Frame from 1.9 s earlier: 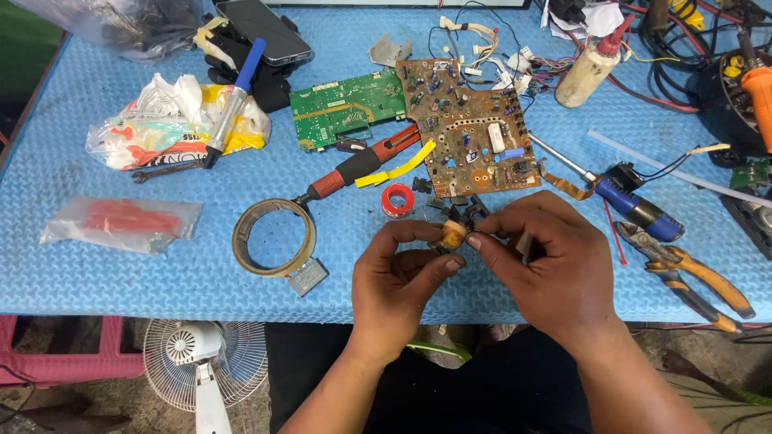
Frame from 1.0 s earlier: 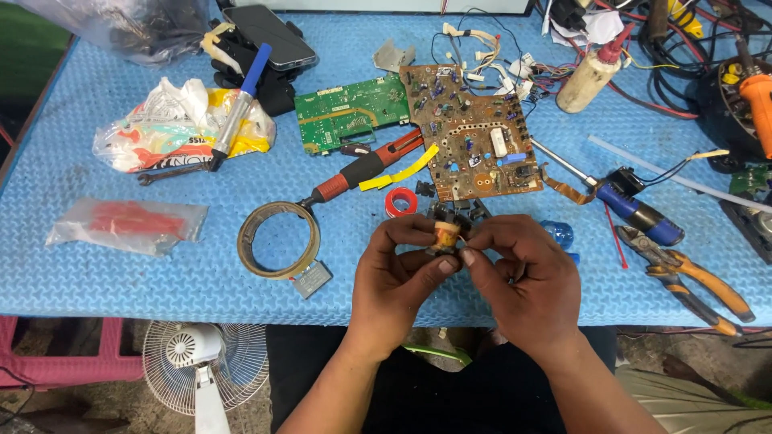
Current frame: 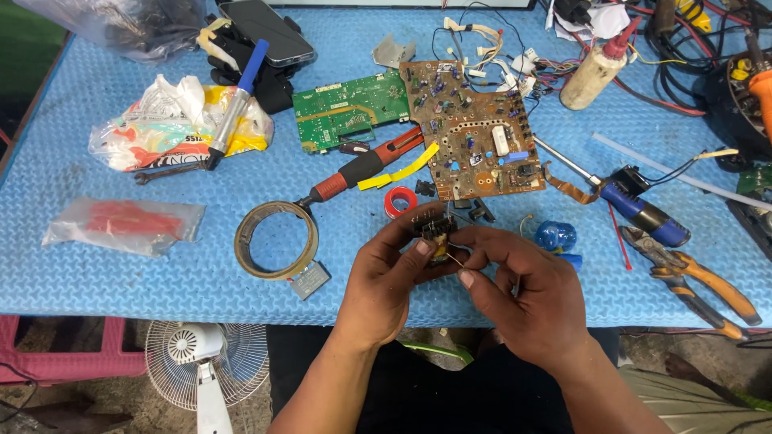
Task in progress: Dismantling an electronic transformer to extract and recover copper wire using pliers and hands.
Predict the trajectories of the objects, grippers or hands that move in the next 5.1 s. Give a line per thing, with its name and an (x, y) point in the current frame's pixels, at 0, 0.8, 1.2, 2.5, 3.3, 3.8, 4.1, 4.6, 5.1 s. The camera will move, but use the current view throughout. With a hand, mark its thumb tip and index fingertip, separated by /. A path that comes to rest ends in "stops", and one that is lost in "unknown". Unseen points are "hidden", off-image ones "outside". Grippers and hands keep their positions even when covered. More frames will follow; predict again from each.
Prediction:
small transformer with copper winding: (435, 236) (435, 236) (437, 240) (446, 259) stops
flat metal blade: (514, 287) (532, 282) hidden (515, 297) (527, 251) (494, 274) (492, 280) (493, 282) (496, 285)
left hand: (428, 244)/(437, 208) (430, 250)/(415, 215) (444, 260)/(421, 224) (448, 275)/(439, 247) (441, 279)/(443, 242) (442, 279)/(443, 243) (442, 281)/(442, 245) (441, 283)/(444, 245) (446, 279)/(446, 244)
right hand: (470, 274)/(474, 268) (471, 281)/(470, 251) (471, 268)/(470, 267) (470, 272)/(473, 252) (529, 263)/(510, 240) (486, 293)/(475, 251) (482, 292)/(479, 259) (483, 298)/(480, 262) (479, 291)/(477, 257)

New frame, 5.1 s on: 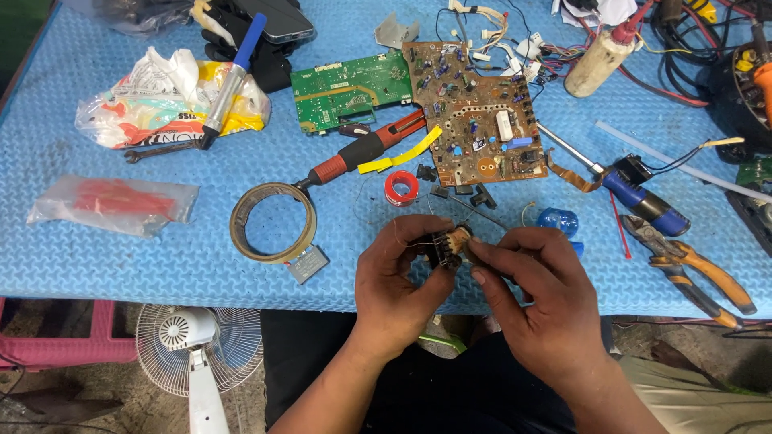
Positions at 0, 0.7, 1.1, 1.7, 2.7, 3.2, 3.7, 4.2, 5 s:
small transformer with copper winding: (450, 246) (458, 247) (458, 242) (462, 245) (472, 258) (464, 253) stops
flat metal blade: (497, 270) (519, 256) (528, 253) (515, 258) (530, 257) (520, 249) (531, 260) (553, 280) hidden
left hand: (446, 264)/(447, 228) (451, 267)/(450, 230) (454, 258)/(452, 212) (453, 263)/(457, 218) (464, 274)/(472, 226) (466, 274)/(470, 221) (474, 274)/(467, 221) (481, 290)/(464, 223) (472, 281)/(453, 237)
right hand: (480, 276)/(479, 242) (497, 257)/(500, 222) (516, 255)/(512, 238) (503, 257)/(492, 238) (506, 261)/(484, 252) (480, 274)/(487, 228) (485, 275)/(497, 261) (494, 275)/(484, 244) (493, 273)/(489, 263)

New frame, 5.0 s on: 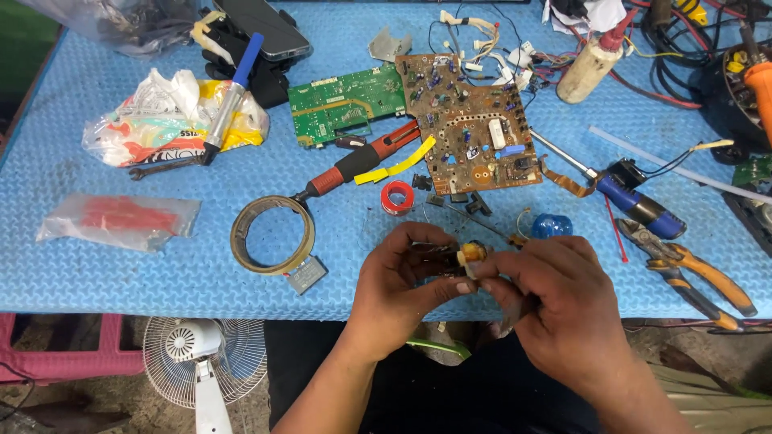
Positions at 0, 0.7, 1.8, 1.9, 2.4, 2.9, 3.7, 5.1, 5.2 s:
small transformer with copper winding: (463, 257) (432, 231) (475, 231) (462, 229) (411, 207) (475, 261) (478, 282) (470, 272) (471, 272)
thin beige strip of insulating tape: (470, 271) (463, 251) (531, 258) (497, 244) (513, 243) (533, 241) (529, 262) (555, 320) (554, 322)
left hand: (467, 288)/(448, 245) (443, 257)/(417, 231) (475, 257)/(462, 217) (457, 247)/(454, 218) (382, 224)/(420, 208) (459, 267)/(456, 259) (483, 312)/(481, 270) (462, 289)/(451, 263) (464, 291)/(450, 264)
right hand: (487, 279)/(483, 269) (493, 267)/(478, 258) (507, 257)/(513, 250) (504, 260)/(514, 256) (491, 304)/(488, 293) (505, 280)/(488, 238) (508, 275)/(498, 264) (545, 326)/(527, 320) (545, 327)/(526, 322)

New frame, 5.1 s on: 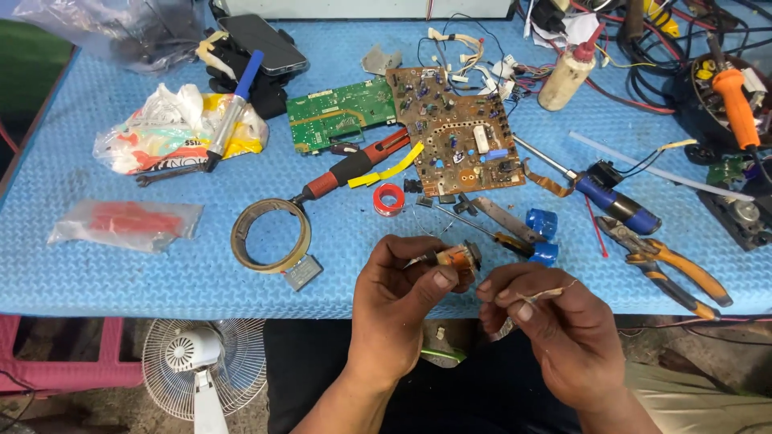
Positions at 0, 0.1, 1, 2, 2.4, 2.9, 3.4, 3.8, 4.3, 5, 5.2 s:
small transformer with copper winding: (454, 259) (455, 259) (471, 276) (441, 249) (457, 263) (455, 252) (453, 244) (453, 250) (458, 250) (463, 260) (463, 258)
thin beige strip of insulating tape: (531, 300) (529, 302) (504, 321) (523, 261) (534, 266) (528, 296) hidden hidden hidden (511, 252) (515, 263)
left hand: (446, 274)/(436, 252) (448, 276)/(435, 253) (494, 329)/(473, 261) (435, 269)/(422, 235) (462, 283)/(449, 241) (444, 265)/(440, 235) (446, 265)/(426, 244) (461, 275)/(435, 252) (466, 286)/(438, 253) (454, 282)/(445, 247) (442, 275)/(449, 249)
right hand: (522, 306)/(505, 302) (522, 307)/(505, 303) (496, 279)/(498, 267) (490, 299)/(499, 254) (484, 282)/(482, 275) (478, 303)/(475, 302) (480, 294)/(482, 263) (484, 275)/(481, 252) (490, 274)/(472, 255) (489, 277)/(488, 277) (491, 274)/(502, 272)

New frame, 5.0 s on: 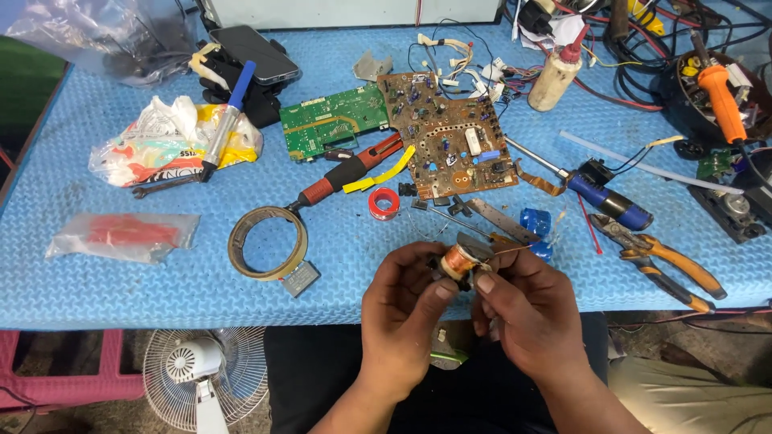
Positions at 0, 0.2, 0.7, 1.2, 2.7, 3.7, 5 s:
small transformer with copper winding: (457, 262) (457, 260) (463, 260) (462, 264) (454, 261) (450, 275) (418, 254)
thin beige strip of insulating tape: (504, 252) (508, 263) (515, 236) (505, 239) hidden (504, 250) (492, 389)
left hand: (449, 284)/(438, 250) (437, 277)/(443, 252) (437, 266)/(458, 250) (436, 267)/(466, 257) (438, 277)/(448, 249) (430, 278)/(448, 261) (414, 281)/(411, 254)
right hand: (483, 278)/(483, 278) (485, 275)/(496, 272) (499, 268)/(501, 260) (519, 249)/(522, 245) (488, 250)/(484, 249) (506, 279)/(482, 226) (469, 336)/(456, 340)

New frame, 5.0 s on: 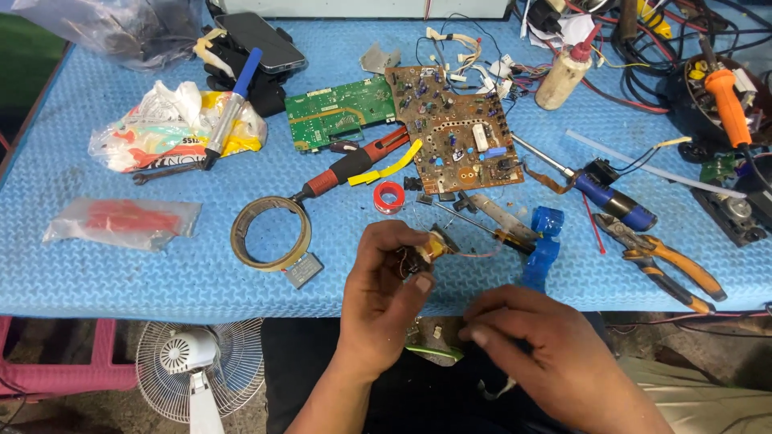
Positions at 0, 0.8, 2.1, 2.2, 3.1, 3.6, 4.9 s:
small transformer with copper winding: (429, 248) (446, 269) (472, 291) (482, 287) (428, 247) (476, 291) (447, 257)
strand of copper wire: (479, 254) hidden hidden hidden (478, 286) hidden (497, 321)
left hand: (424, 276)/(423, 247) (458, 296)/(442, 257) (448, 289)/(457, 265) (457, 296)/(464, 266) (402, 250)/(418, 235) (449, 284)/(468, 266) (450, 272)/(435, 245)
right hand: (476, 332)/(462, 336) (482, 293)/(482, 263) (505, 302)/(498, 298) (518, 276)/(512, 265) (512, 318)/(508, 314) (496, 329)/(503, 304) (522, 350)/(520, 350)

